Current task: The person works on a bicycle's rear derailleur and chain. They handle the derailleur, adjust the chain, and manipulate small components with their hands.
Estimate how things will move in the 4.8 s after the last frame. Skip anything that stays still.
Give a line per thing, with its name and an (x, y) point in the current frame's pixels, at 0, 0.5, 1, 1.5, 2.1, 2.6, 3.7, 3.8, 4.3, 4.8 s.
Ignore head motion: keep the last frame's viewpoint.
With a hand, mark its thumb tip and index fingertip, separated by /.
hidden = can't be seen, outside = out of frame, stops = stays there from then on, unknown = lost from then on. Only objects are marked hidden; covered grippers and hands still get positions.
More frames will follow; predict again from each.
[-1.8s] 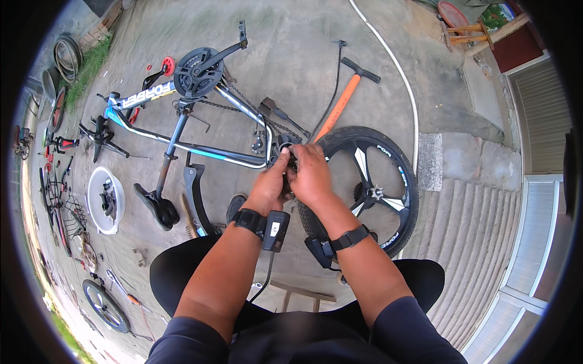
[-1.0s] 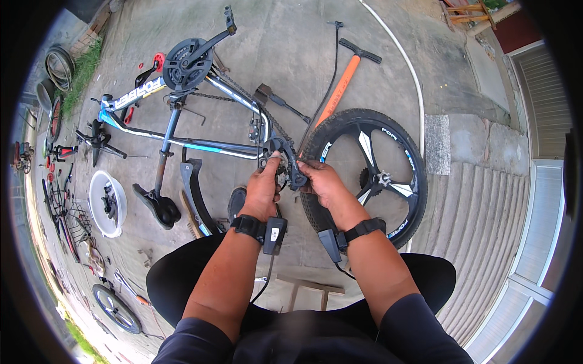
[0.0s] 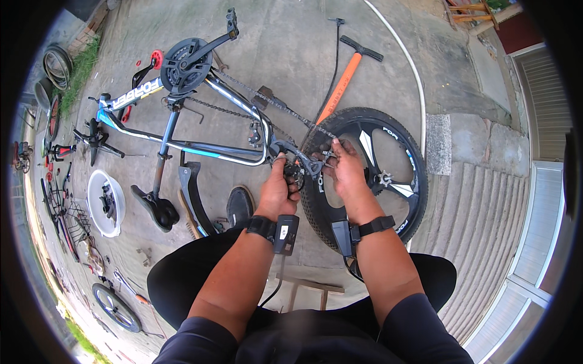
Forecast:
black rear derailleur: (295, 159) (304, 154) (308, 151) (307, 152) (304, 153) stops
bicycle chain: (273, 103) (277, 101) (265, 109) stops
left hand: (281, 154)/(287, 171) (288, 150)/(297, 168) (294, 153)/(303, 163) (292, 155)/(303, 164) (287, 153)/(300, 163) (294, 153)/(301, 164) stops
right hand: (333, 138)/(330, 142) (338, 128)/(334, 129) (312, 136)/(318, 128) (309, 135)/(313, 128) (307, 142)/(308, 130) (301, 136)/(308, 129) (305, 135)/(311, 126) stops

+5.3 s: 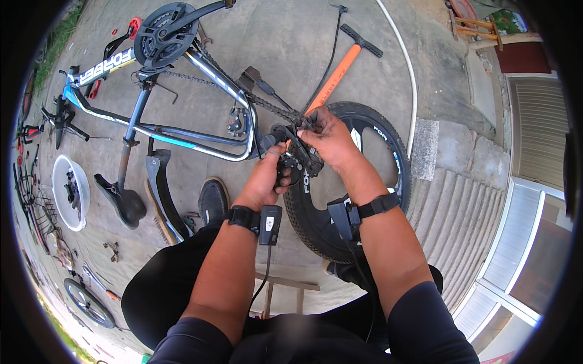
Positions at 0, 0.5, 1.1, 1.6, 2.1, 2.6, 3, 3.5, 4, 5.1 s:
black rear derailleur: (294, 150) (296, 150) (300, 149) (308, 147) (311, 148) (299, 133) (303, 129) (314, 127) stops
bicycle chain: (252, 96) (255, 87) (256, 86) (258, 87) (255, 92) (253, 82) (251, 79) (258, 75) stops
left hand: (282, 144)/(286, 155) (290, 147)/(293, 158) (293, 147)/(297, 154) (301, 143)/(300, 157) (301, 140)/(301, 157) (273, 143)/(271, 151) (322, 194)/(317, 174) (393, 268)/(385, 248) (398, 271)/(397, 252) (405, 274)/(402, 253)
right hand: (299, 131)/(303, 121) (305, 139)/(307, 130) (319, 136)/(318, 130) (327, 135)/(326, 124) (324, 164)/(321, 157) (317, 152)/(319, 141) (317, 149)/(328, 130) (326, 145)/(341, 126) (332, 136)/(340, 123) (338, 143)/(341, 128)

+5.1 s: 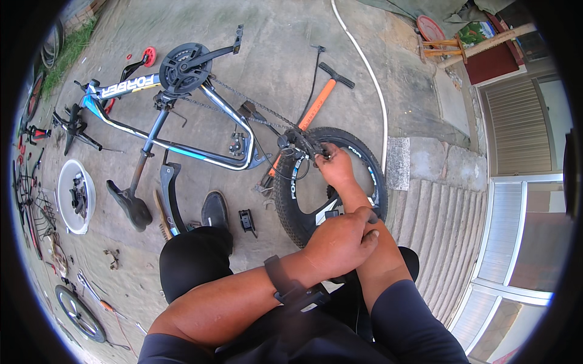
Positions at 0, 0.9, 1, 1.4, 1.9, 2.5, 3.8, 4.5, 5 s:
black rear derailleur: (298, 143) (296, 145) (297, 145) (295, 143) (283, 149) (281, 162) (279, 152) stops
bicycle chain: (255, 104) (254, 104) (255, 104) (253, 105) (250, 106) (246, 121) (280, 174) stops
left hand: (373, 234)/(369, 221) (371, 231)/(366, 221) (371, 231)/(366, 220) (372, 230)/(368, 220) (339, 176)/(333, 168) (241, 114)/(242, 104) (271, 161)/(275, 149) (350, 263)/(343, 247) (354, 259)/(345, 258)
right hand: (317, 156)/(319, 146) (313, 157)/(314, 148) (313, 157)/(314, 147) (312, 156)/(315, 146) (305, 163)/(306, 153) (296, 173)/(295, 169) (412, 220)/(406, 199) (352, 265)/(353, 255) (352, 263)/(356, 253)

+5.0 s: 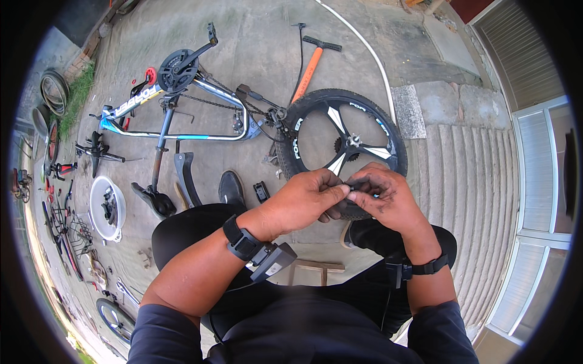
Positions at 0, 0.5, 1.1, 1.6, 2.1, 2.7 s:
small metal part: (350, 188) (344, 188) (336, 151) (149, 240) hidden hidden
left hand: (346, 187)/(343, 193) (340, 189)/(340, 190) (308, 138)/(308, 141) (143, 238)/(149, 240) (101, 204)/(110, 196) (214, 137)/(217, 129)
right hand: (350, 196)/(352, 184) (348, 193)/(348, 178) (356, 181)/(356, 159) (344, 175)/(342, 158) (334, 184)/(338, 179) (353, 205)/(344, 203)

